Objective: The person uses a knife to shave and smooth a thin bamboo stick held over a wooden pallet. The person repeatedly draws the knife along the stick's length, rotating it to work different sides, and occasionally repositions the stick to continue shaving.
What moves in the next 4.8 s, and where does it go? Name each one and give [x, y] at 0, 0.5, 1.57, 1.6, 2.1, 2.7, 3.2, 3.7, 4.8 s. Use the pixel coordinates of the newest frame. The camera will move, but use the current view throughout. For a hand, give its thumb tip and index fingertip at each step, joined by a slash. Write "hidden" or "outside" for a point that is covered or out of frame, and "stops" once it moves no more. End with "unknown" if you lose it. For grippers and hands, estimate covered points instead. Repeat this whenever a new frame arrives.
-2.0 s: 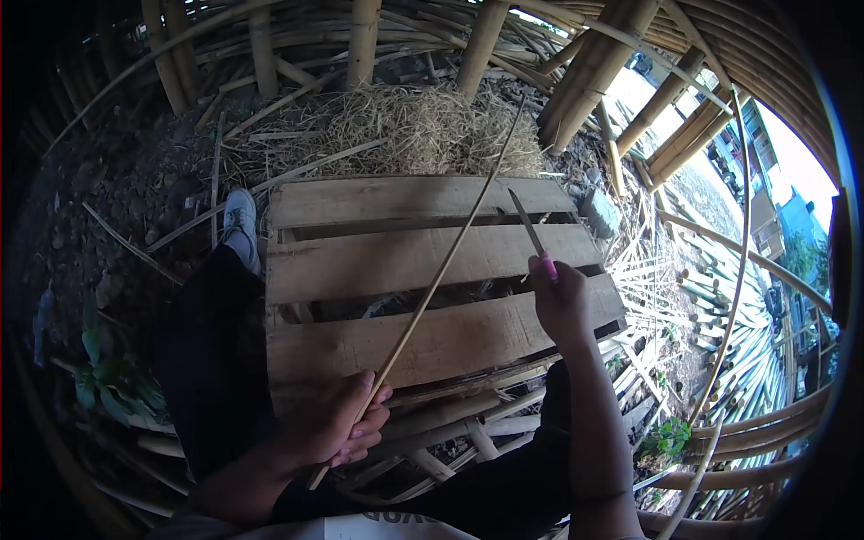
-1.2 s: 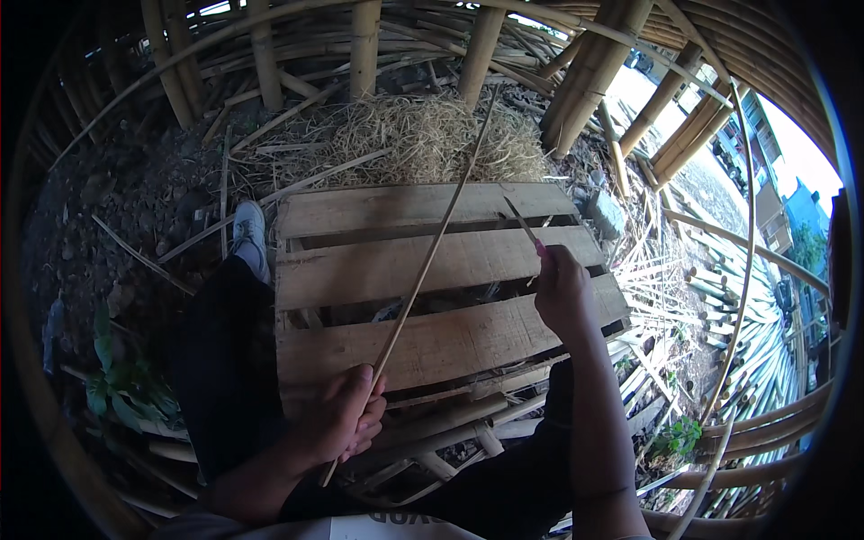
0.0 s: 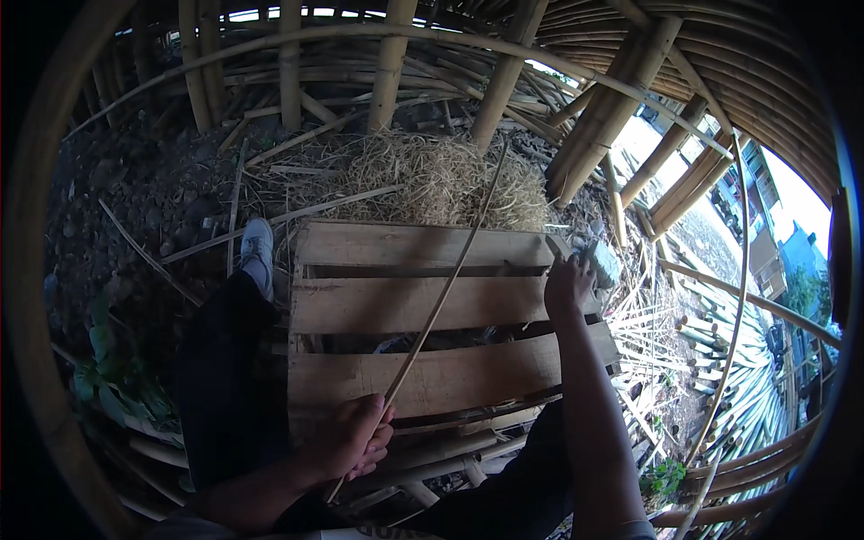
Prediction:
thin bamboo stick: [435, 315] [450, 329] [466, 344] [467, 344] [456, 321] [455, 319] [453, 320] [457, 317] [464, 313]
knife with pink handle: [559, 254] [497, 265] [496, 297] [497, 298] [501, 294] [478, 295] [471, 296] [456, 309] [472, 304]
left hand: [375, 395]/[385, 427] [384, 410]/[390, 442] [395, 426]/[388, 445] [395, 428]/[388, 445] [379, 393]/[372, 375] [376, 383]/[374, 363] [378, 382]/[375, 362] [381, 380]/[376, 362] [378, 373]/[377, 355]
right hand: [556, 270]/[551, 250] [470, 279]/[474, 300] [506, 306]/[509, 321] [506, 305]/[510, 319] [509, 300]/[511, 309] [485, 296]/[497, 318] [483, 293]/[493, 322] [473, 305]/[483, 328] [483, 306]/[488, 318]

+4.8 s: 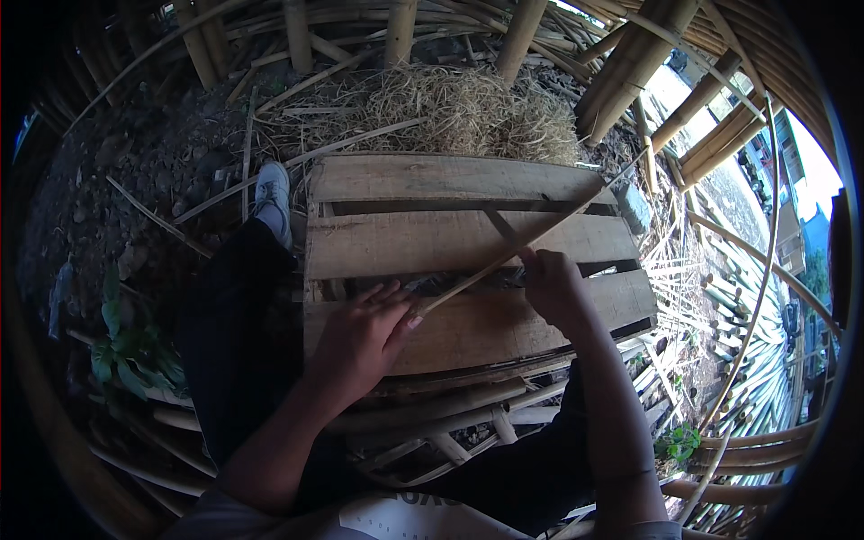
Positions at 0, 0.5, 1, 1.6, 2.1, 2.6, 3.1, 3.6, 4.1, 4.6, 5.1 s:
thin bamboo stick: [510, 252] [509, 256] [503, 256] [501, 254] [509, 255] [502, 254] [506, 256] [503, 257] [500, 273] [500, 267] [496, 264]
knife with pink handle: [516, 243] [547, 236] [505, 245] [482, 256] [485, 266] [500, 246] [455, 278] [485, 252] [515, 236] [494, 257] [480, 261]
left hand: [413, 319]/[412, 299] [411, 318]/[410, 299] [408, 317]/[407, 299] [408, 318]/[407, 299] [415, 317]/[412, 301] [413, 318]/[410, 301] [410, 316]/[410, 300] [417, 324]/[410, 310] [418, 349]/[417, 322] [416, 339]/[416, 312] [418, 337]/[416, 307]
right hand: [528, 246]/[532, 259] [538, 246]/[538, 270] [523, 242]/[529, 271] [507, 258]/[509, 275] [506, 271]/[508, 298] [503, 265]/[505, 291] [472, 288]/[478, 313] [484, 270]/[494, 310] [504, 254]/[507, 286] [514, 266]/[513, 291] [505, 266]/[507, 301]

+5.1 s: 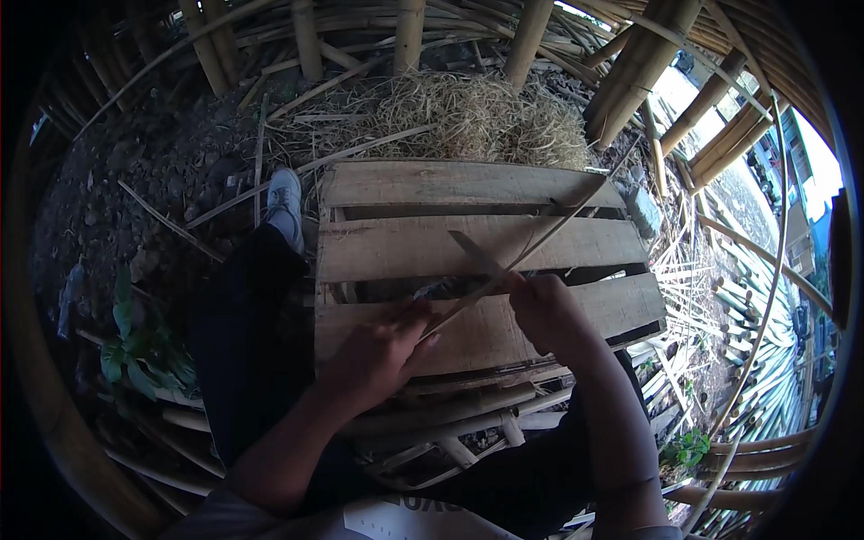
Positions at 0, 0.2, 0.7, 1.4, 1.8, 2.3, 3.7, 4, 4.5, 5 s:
knife with pink handle: [493, 266] [485, 272] [504, 257] [535, 241] [475, 280] [539, 234] [480, 287] [478, 286] [555, 239] [472, 288]
right hand: [518, 271]/[520, 306] [504, 283]/[512, 311] [523, 265]/[522, 302] [527, 256]/[522, 291] [496, 284]/[501, 321] [523, 265]/[521, 303] [490, 297]/[497, 330] [499, 285]/[500, 319] [527, 265]/[521, 301] [486, 292]/[493, 336]

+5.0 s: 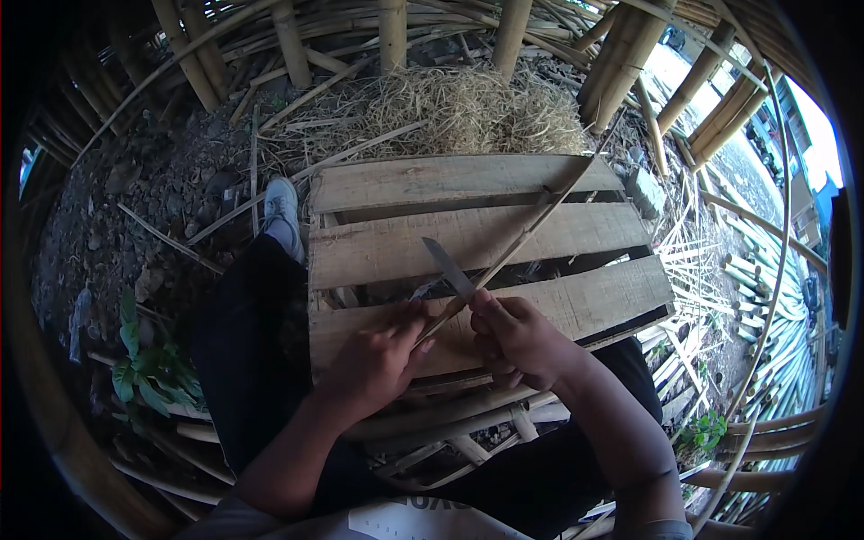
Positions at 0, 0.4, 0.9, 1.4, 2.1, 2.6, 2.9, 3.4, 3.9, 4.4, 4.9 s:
thin bamboo stick: [501, 263] [500, 264] [505, 264] [507, 261] [503, 274] [498, 273] [500, 264] [496, 274] [524, 250] [519, 258] [515, 259]
knife with pink handle: [463, 285] [452, 279] [476, 269] [497, 322] [507, 249] [508, 244] [512, 247] [498, 246] [488, 249] [539, 241] [531, 242]
left hand: [428, 344]/[424, 309] [429, 345]/[427, 317] [435, 345]/[429, 314] [437, 348]/[429, 314] [441, 357]/[431, 331] [433, 352]/[430, 318] [431, 343]/[428, 312] [437, 348]/[432, 322] [438, 347]/[436, 325] stops
right hand: [478, 287]/[489, 332] [477, 279]/[482, 327] [460, 294]/[465, 284] [509, 327]/[514, 321] [499, 258]/[508, 297] [509, 258]/[518, 281] [526, 251]/[531, 262] [495, 255]/[513, 258] [494, 263]/[502, 260] [549, 241]/[558, 263] [535, 251]/[545, 270]

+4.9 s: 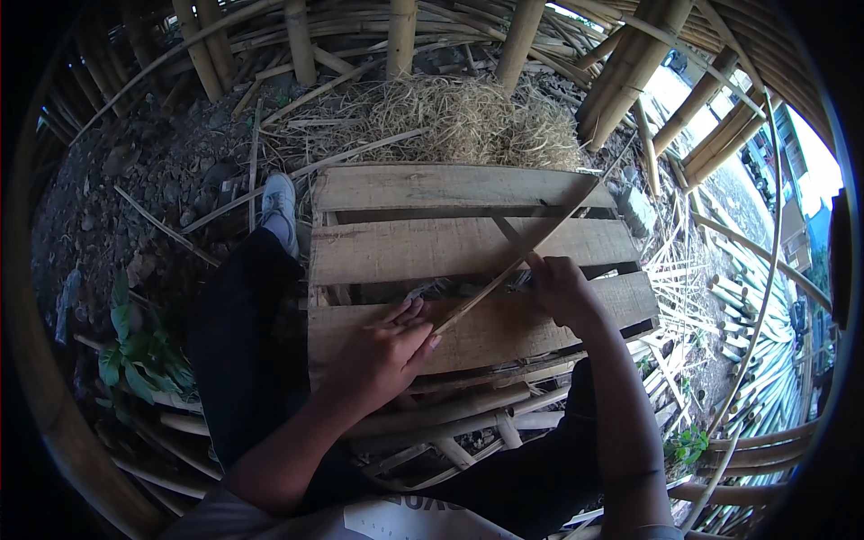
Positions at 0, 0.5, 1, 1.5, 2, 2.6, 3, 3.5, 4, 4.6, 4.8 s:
knife with pink handle: [527, 252] [516, 246] [534, 241] [493, 252] [474, 267] [509, 266] [487, 279] [462, 286] [487, 277] [500, 264] [477, 276]
left hand: [435, 341]/[429, 326] [438, 334]/[428, 327] [425, 321]/[423, 316] [427, 320]/[426, 314] [427, 325]/[427, 316] [428, 326]/[426, 320] [426, 327]/[425, 318] [431, 328]/[431, 315] [430, 330]/[431, 313] [432, 337]/[434, 313] [434, 337]/[433, 314]
right hand: [531, 261]/[538, 281] [518, 258]/[529, 286] [541, 239]/[545, 271] [515, 251]/[520, 278] [489, 268]/[496, 291] [510, 278]/[513, 302] [504, 285]/[508, 320] [486, 285]/[487, 307] [476, 289]/[479, 314] [479, 292]/[482, 303] [459, 298]/[471, 304]

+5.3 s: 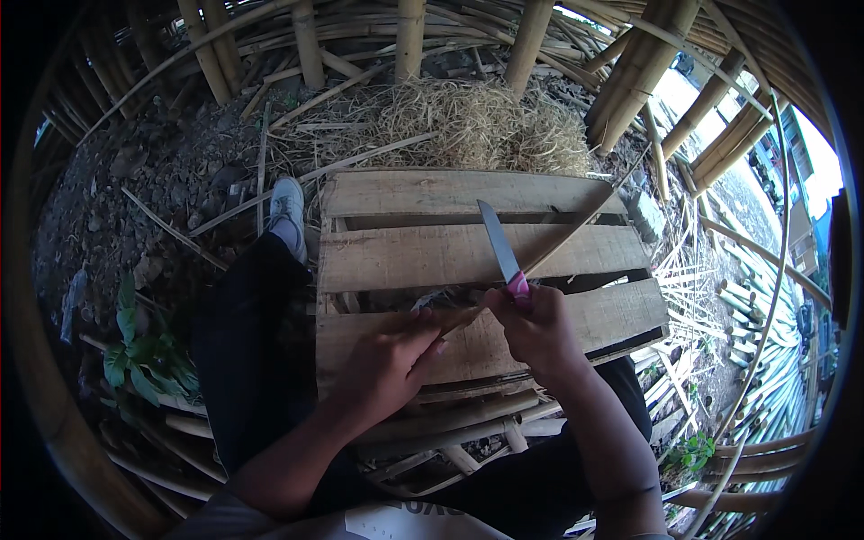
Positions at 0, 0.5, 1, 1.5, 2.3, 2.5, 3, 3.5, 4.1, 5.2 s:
knife with pink handle: [510, 269] [485, 282] [496, 324] [552, 248] [559, 215] [571, 228] [569, 231] [567, 236] [582, 225] [583, 229]
left hand: [438, 349]/[437, 327] [438, 347]/[438, 324] [435, 348]/[436, 327] [436, 348]/[434, 331] [439, 345]/[432, 339] [439, 344]/[432, 333] [437, 340]/[430, 330] [431, 341]/[427, 328] [433, 341]/[431, 328] [426, 329]/[423, 325]
right hand: [487, 295]/[498, 321] [472, 312]/[477, 310] [504, 334]/[508, 335] [564, 252]/[558, 272] [568, 228]/[566, 232] [576, 236]/[582, 256] [575, 236]/[578, 268] [574, 242]/[579, 273] [576, 228]/[581, 262] [586, 228]/[594, 265]

